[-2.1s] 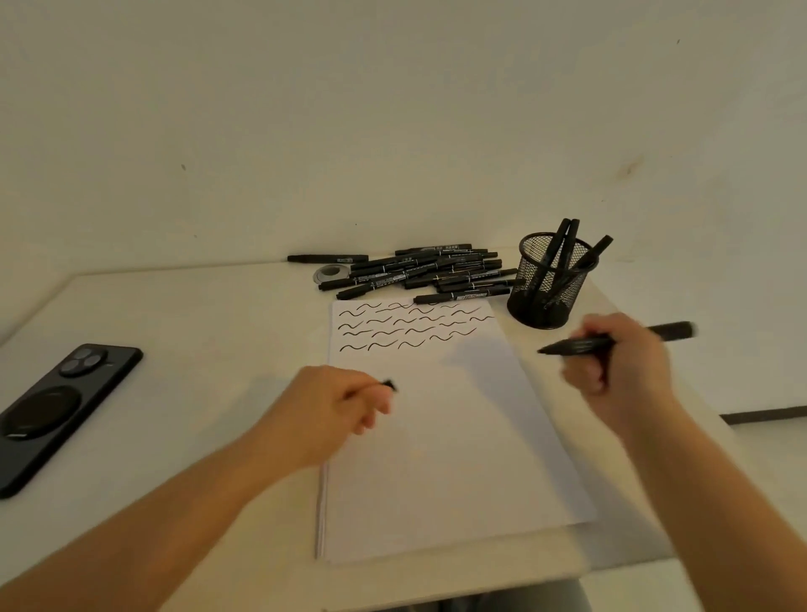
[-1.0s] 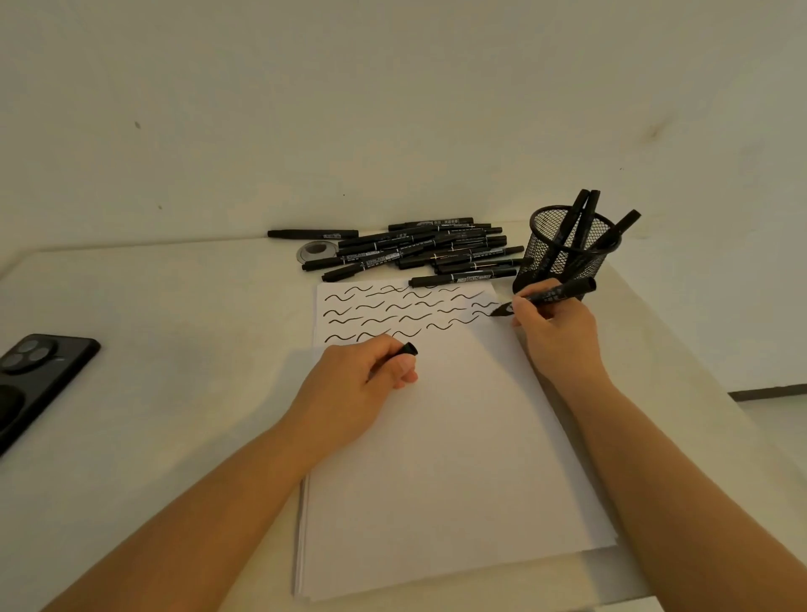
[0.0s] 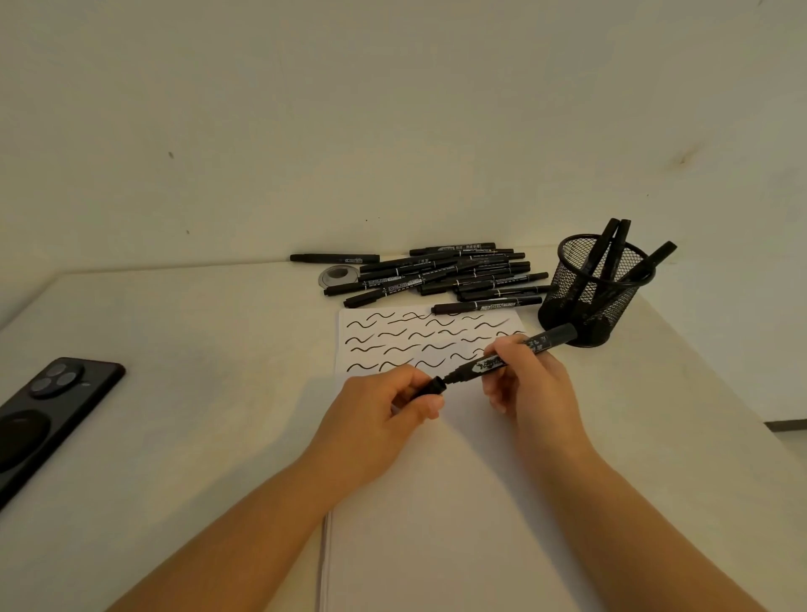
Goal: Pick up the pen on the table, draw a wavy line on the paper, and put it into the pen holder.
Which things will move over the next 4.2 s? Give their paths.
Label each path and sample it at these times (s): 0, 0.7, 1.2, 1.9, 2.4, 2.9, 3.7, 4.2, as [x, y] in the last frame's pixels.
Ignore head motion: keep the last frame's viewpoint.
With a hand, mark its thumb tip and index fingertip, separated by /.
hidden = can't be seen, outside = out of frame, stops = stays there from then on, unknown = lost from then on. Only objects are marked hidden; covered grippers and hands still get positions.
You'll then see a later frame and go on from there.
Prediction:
thick black marker: [511, 355] [478, 362] [478, 364] [446, 331] [643, 191] [615, 252] hidden hidden
thick black marker with white lettering: [450, 249] [450, 249] [450, 249] [450, 249] [450, 249] [451, 249] [452, 237] [528, 277]
left hand: [442, 397]/[447, 398] [430, 388]/[429, 408] [423, 391]/[435, 423] [445, 323]/[446, 323] [443, 235]/[442, 237] [419, 248]/[425, 244] [438, 231]/[432, 229] [477, 297]/[489, 306]
right hand: [494, 337]/[485, 356] [467, 346]/[458, 366] [462, 356]/[448, 371] [442, 347]/[431, 334] [633, 187]/[656, 167] [604, 251]/[635, 201] [588, 259]/[594, 234] [513, 270]/[500, 290]

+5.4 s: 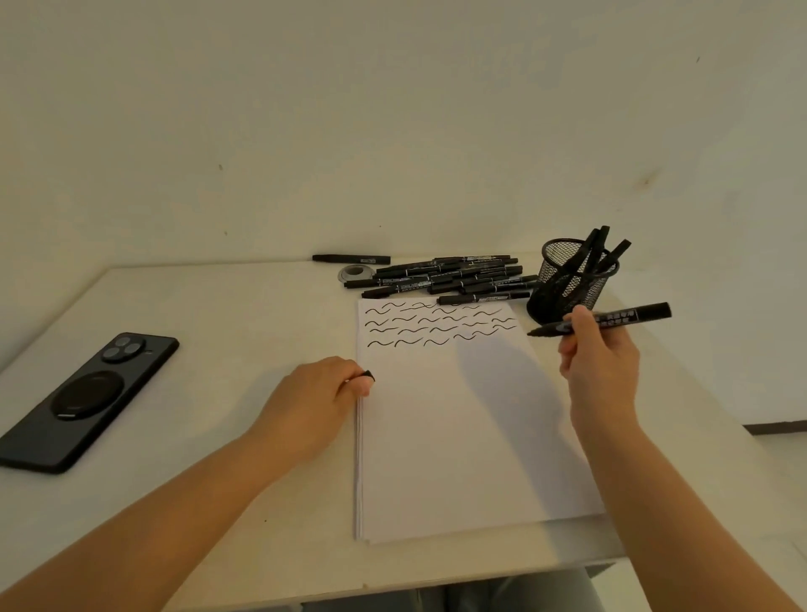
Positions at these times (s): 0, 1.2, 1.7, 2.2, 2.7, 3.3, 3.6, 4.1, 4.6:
thick black marker with white lettering: [601, 321] [428, 331] [430, 325] [406, 337] [399, 339] [397, 345] [389, 339] [434, 299] [593, 197]
left hand: [366, 370]/[365, 388] [372, 374]/[379, 377] [374, 378]/[377, 377] [374, 373]/[373, 373] [362, 362]/[363, 381] [352, 367]/[363, 394] [341, 347]/[352, 351] [430, 287]/[428, 287] [357, 248]/[365, 240]
right hand: [575, 304]/[565, 317] [409, 331]/[405, 349] [410, 324]/[408, 333] [388, 333]/[387, 341] [379, 337]/[379, 349] [369, 349]/[374, 355] [385, 336]/[377, 331] [426, 313]/[419, 297] [578, 199]/[586, 182]

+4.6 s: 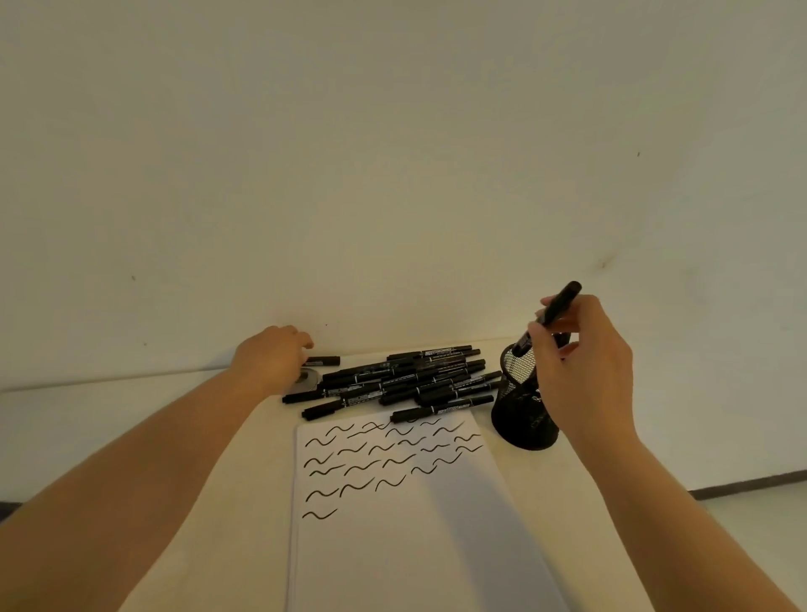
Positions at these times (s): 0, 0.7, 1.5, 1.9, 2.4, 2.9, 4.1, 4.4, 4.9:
thick black marker: [308, 361] [307, 359] [414, 434] [412, 522] [520, 481] [413, 469] [396, 497] [370, 511] [371, 514]
left hand: [300, 353]/[310, 340] [306, 356]/[303, 353] [397, 446]/[417, 446] [364, 541]/[374, 527] [296, 590]/outside [322, 550]/[334, 543] [322, 554]/[327, 563] [325, 551]/[326, 561] [313, 553]/[325, 575]
right hand: [532, 320]/[538, 302] [515, 353]/[521, 353] [425, 419]/[418, 442] [422, 469]/[404, 513] [476, 464]/[477, 495] [387, 468]/[382, 477] [375, 486]/[364, 507] [349, 504]/[343, 520] [345, 520]/[341, 526]

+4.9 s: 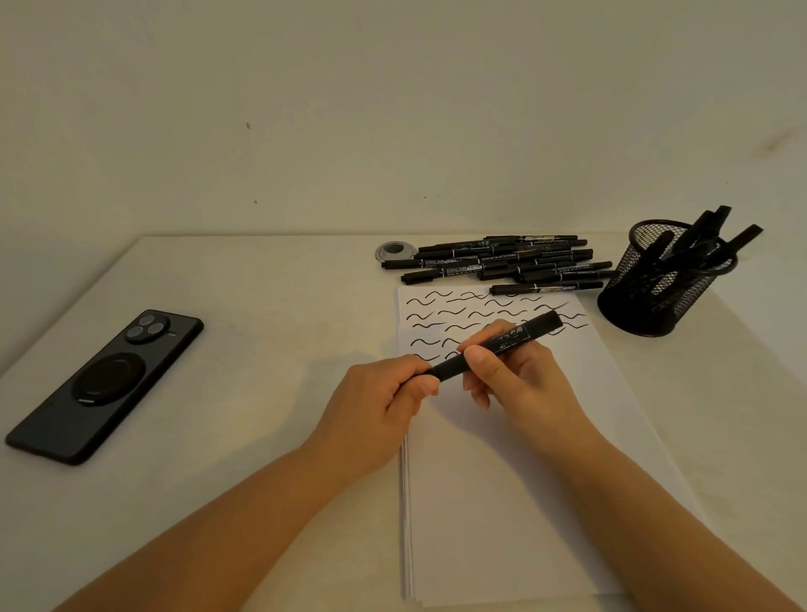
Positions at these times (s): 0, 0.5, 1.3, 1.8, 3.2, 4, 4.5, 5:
thick black marker: [487, 350] [471, 340] [684, 198] [747, 223] hidden hidden hidden hidden
thick black marker: [454, 246] [454, 246] [454, 246] [462, 250] [576, 325] [608, 336] [537, 334] [587, 323]
left hand: [429, 375]/[438, 395] [414, 348]/[429, 366] [484, 216]/[484, 223] [449, 245]/[445, 241] [530, 343]/[545, 344] [418, 347]/[428, 372] [442, 359]/[453, 371] [446, 364]/[454, 373]
right hand: [464, 347]/[458, 354] [471, 333]/[463, 337] [663, 203]/[677, 184] [728, 218]/[795, 166] [588, 302]/[570, 323] [546, 334]/[561, 339] [512, 333]/[511, 338] [554, 318]/[555, 321]

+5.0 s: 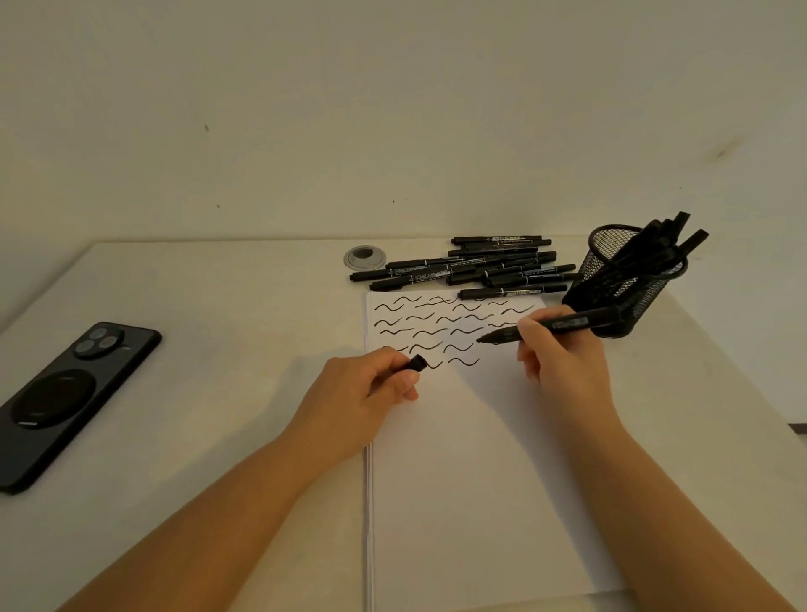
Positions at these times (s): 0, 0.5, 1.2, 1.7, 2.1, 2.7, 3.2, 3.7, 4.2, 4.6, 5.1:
thick black marker: [550, 327] [504, 342] [497, 367] [508, 377] [509, 382] [457, 360] [500, 328] [719, 190] [661, 243] hidden hidden
left hand: [413, 372]/[420, 380] [426, 379]/[432, 384] [441, 387]/[441, 381] [444, 382]/[439, 392] [447, 398]/[454, 429] [417, 369]/[431, 369] [492, 316]/[471, 318] [471, 221]/[466, 226] [466, 237]/[461, 235] [476, 246]/[467, 239] [475, 224]/[465, 228]
right hand: [518, 323]/[519, 326] [474, 339]/[476, 346] [476, 340]/[463, 373] [484, 353]/[470, 385] [481, 361]/[472, 399] [504, 315]/[484, 344] [492, 350]/[488, 322] [714, 181]/[738, 164] [651, 241]/[670, 195] [635, 247]/[624, 226] [630, 246]/[621, 225]

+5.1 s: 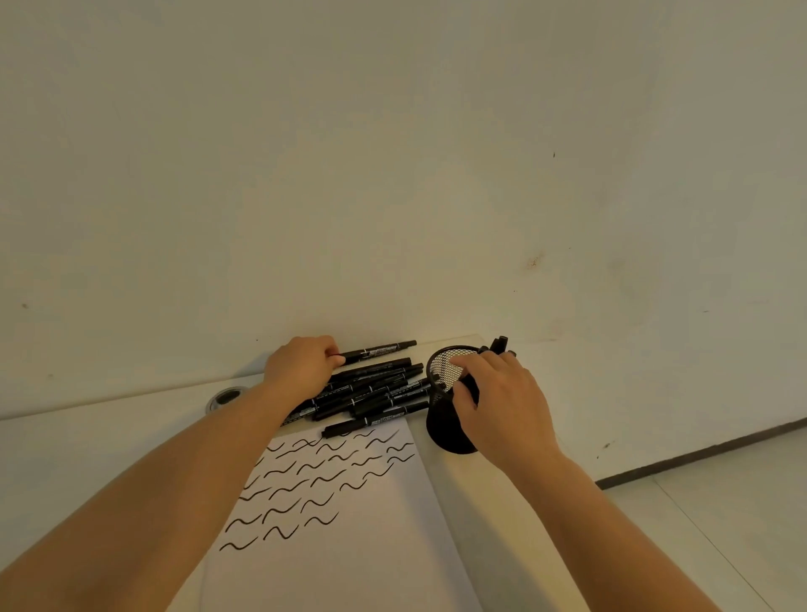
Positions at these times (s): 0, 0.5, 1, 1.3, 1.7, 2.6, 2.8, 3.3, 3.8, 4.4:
slim black twin-tip marker: [367, 352] [391, 394] [378, 507] [391, 522] [422, 459] [440, 459] [406, 477] [349, 517] [322, 546] [320, 548]
left hand: [341, 350]/[335, 353] [329, 431]/[337, 436] [318, 548]/[325, 573] [309, 566]/[304, 572] [274, 543]/[282, 542] [262, 564]/[281, 557] [265, 563]/[281, 559] [274, 570]/[287, 576] [267, 572]/[279, 589] [262, 558]/[271, 609]
right hand: [457, 374]/[450, 353] [380, 425]/[368, 431] [359, 498]/[335, 514] [398, 488]/[381, 520] [388, 460]/[386, 473] [402, 452]/[403, 461] [381, 464]/[366, 481] [351, 495]/[344, 510] [310, 555]/[310, 545] [304, 561]/[307, 552]

